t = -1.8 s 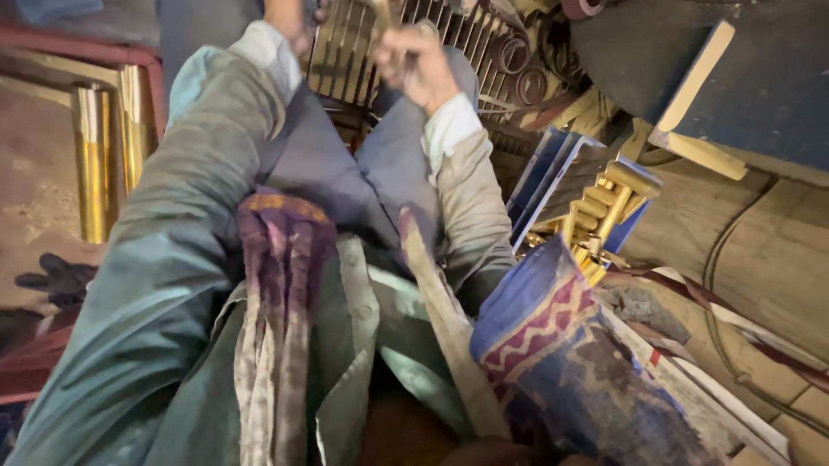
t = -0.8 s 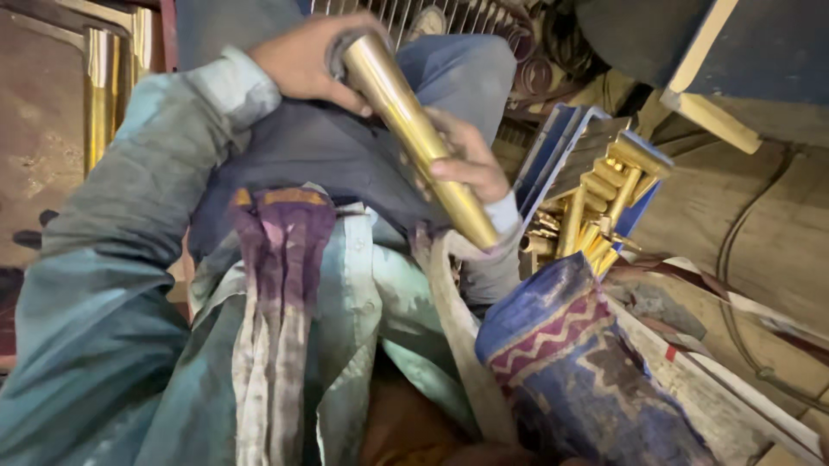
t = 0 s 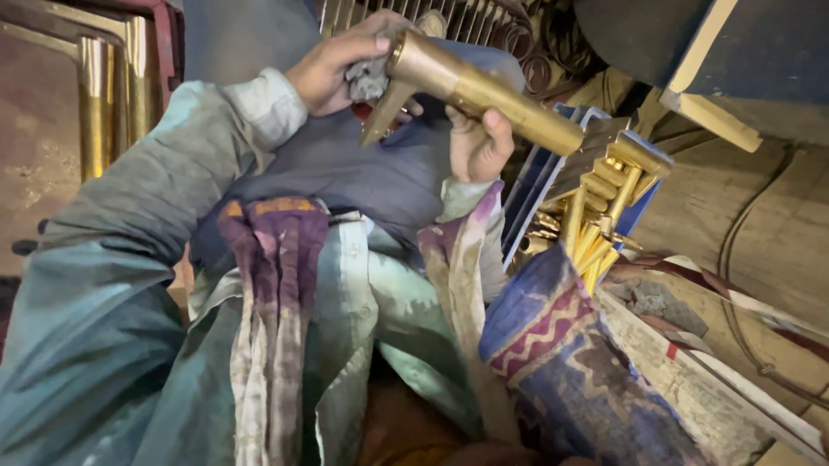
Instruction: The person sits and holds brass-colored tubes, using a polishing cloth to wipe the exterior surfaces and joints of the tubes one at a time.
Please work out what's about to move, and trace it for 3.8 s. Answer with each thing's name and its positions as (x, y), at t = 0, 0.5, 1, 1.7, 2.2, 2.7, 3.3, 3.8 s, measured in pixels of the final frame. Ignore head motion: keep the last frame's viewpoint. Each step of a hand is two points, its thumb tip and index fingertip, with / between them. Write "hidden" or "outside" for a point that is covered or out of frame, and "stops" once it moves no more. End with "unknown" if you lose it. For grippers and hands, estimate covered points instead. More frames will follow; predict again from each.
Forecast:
brass tube with spout: (483, 93) (486, 8) (443, 8) (498, 6) outside (487, 9) outside outside
gray polishing cloth: (369, 75) outside outside outside outside outside outside outside
left hand: (376, 45)/(409, 34) outside outside outside outside outside outside outside
right hand: (492, 110)/(497, 69) (473, 12)/outside (454, 1)/outside outside outside unknown

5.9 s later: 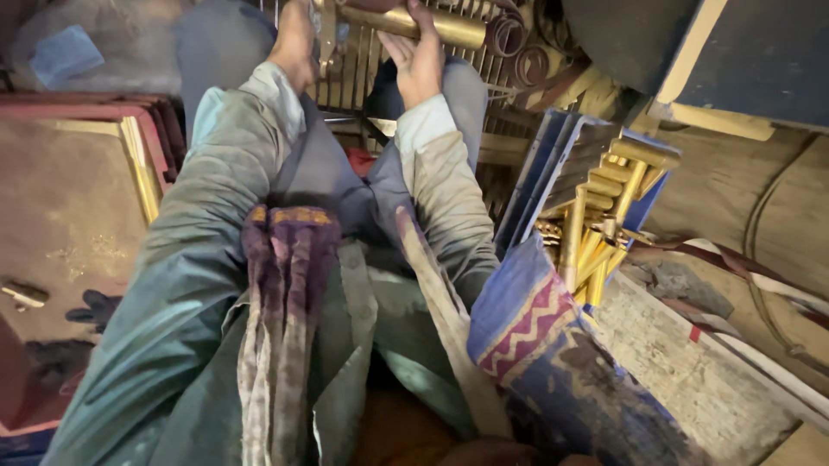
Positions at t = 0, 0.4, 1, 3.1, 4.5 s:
brass tube with spout: (404, 21) (464, 47) (451, 45) (485, 45) (457, 49)
gray polishing cloth: (315, 28) (330, 35) (354, 45) (350, 64) hidden
right hand: (419, 15)/(411, 13) (453, 56)/(449, 40) (453, 57)/(454, 34) (452, 37)/(452, 32) (449, 40)/(445, 29)

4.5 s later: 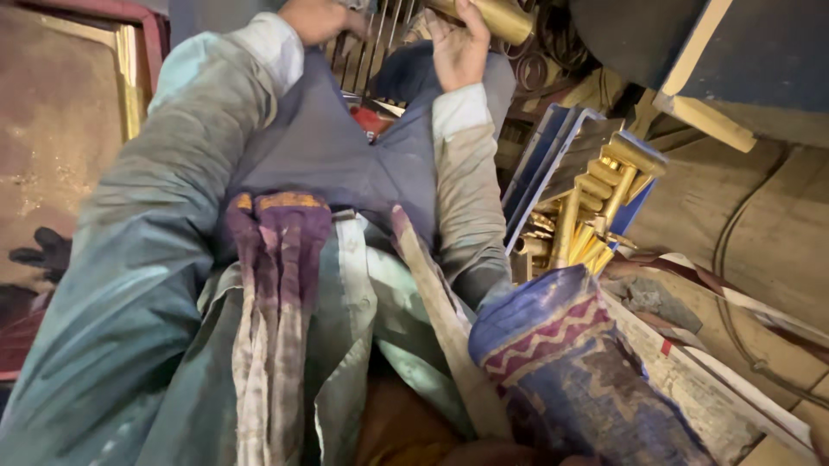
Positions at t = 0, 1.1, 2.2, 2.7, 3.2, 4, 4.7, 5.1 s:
brass tube with spout: (479, 13) (371, 109) (304, 91) (237, 87) (143, 111) (42, 137) stops
gray polishing cloth: hidden hidden (287, 148) (180, 108) (15, 120) (56, 20) (328, 105) (315, 117)
right hand: (468, 5)/outside (382, 207)/(363, 116) (318, 204)/(339, 108) (316, 194)/(314, 136) (312, 178)/(302, 134) (306, 164)/(300, 130) (331, 129)/(332, 90) (323, 134)/(325, 98)

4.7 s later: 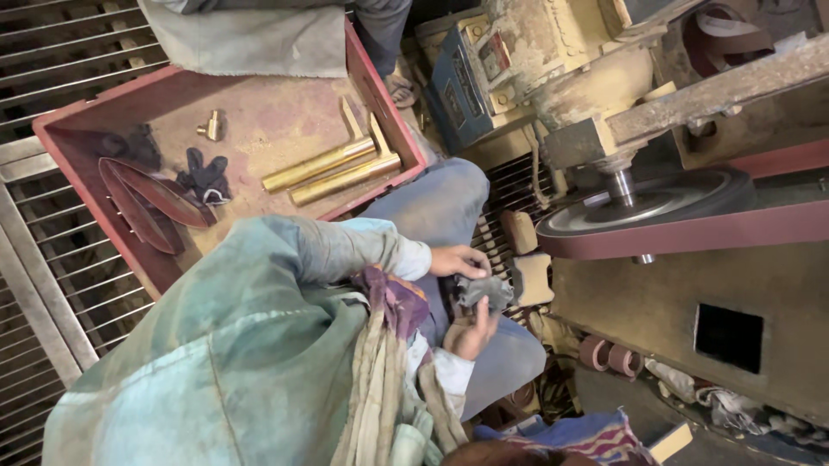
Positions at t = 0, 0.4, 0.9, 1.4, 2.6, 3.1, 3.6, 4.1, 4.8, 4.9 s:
gray polishing cloth: (483, 293) (475, 291) (467, 296) (452, 298) (454, 234) (461, 229) (462, 235) (457, 247) (457, 291) (458, 292)
left hand: (483, 273)/(488, 276) (476, 278)/(483, 268) (480, 311)/(498, 301) (465, 311)/(484, 302) (463, 239)/(454, 230) (468, 231)/(464, 226) (472, 240)/(465, 235) (471, 249)/(465, 244) (476, 281)/(475, 281) (474, 286)/(475, 286)
right hand: (485, 301)/(494, 289) (480, 300)/(488, 289) (470, 297)/(480, 282) (430, 314)/(417, 305) outside (585, 432)/(577, 445) (497, 422)/(465, 405) (445, 337)/(427, 303) (463, 290)/(458, 275) (462, 292)/(456, 277)

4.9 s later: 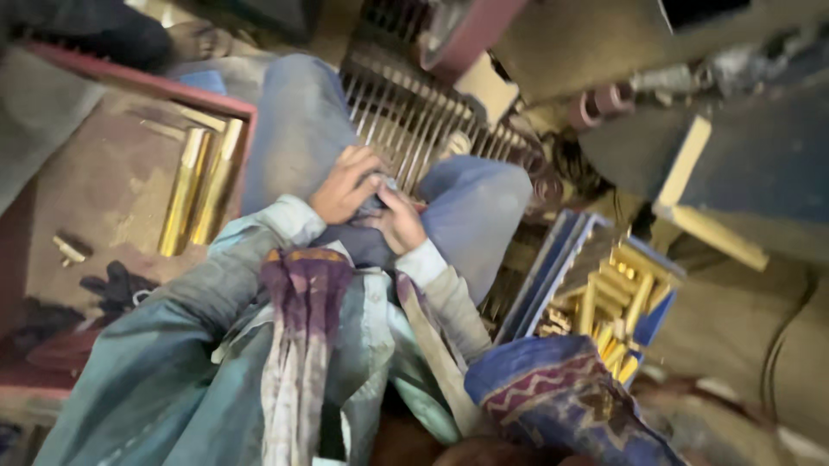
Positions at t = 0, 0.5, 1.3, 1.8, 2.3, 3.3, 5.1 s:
gray polishing cloth: (377, 193) (370, 190) (355, 190) (348, 196) (346, 199) (378, 185) (358, 125)
left hand: (377, 182)/(384, 176) (367, 156)/(382, 168) (344, 109)/(343, 103) outside outside (379, 201)/(387, 174) (368, 124)/(366, 115)
right hand: (383, 187)/(369, 176) (382, 180)/(364, 186) (374, 182)/(359, 182) (367, 192)/(353, 191) (365, 192)/(347, 191) (391, 196)/(389, 176) (563, 233)/(586, 240)

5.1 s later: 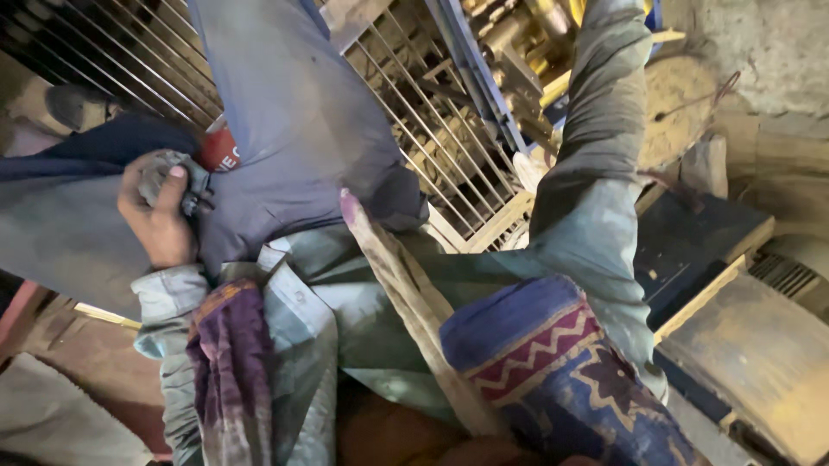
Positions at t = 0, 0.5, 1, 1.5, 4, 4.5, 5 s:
gray polishing cloth: (174, 181) (168, 170) (170, 162) (250, 196) (162, 118) (161, 114) (165, 107)
brass tube with spout: hidden hidden (522, 28) (488, 87) (231, 88) (231, 95) (227, 87)
left hand: (179, 171)/(170, 158) (173, 159)/(164, 149) (180, 156)/(170, 144) (261, 209)/(250, 164) (115, 102)/(142, 103) (109, 104)/(139, 95) (119, 99)/(138, 90)
right hand: outside (537, 11)/outside (507, 41)/(535, 21) (545, 147)/(570, 102) (221, 154)/(199, 112) (207, 154)/(187, 121) (199, 136)/(193, 119)

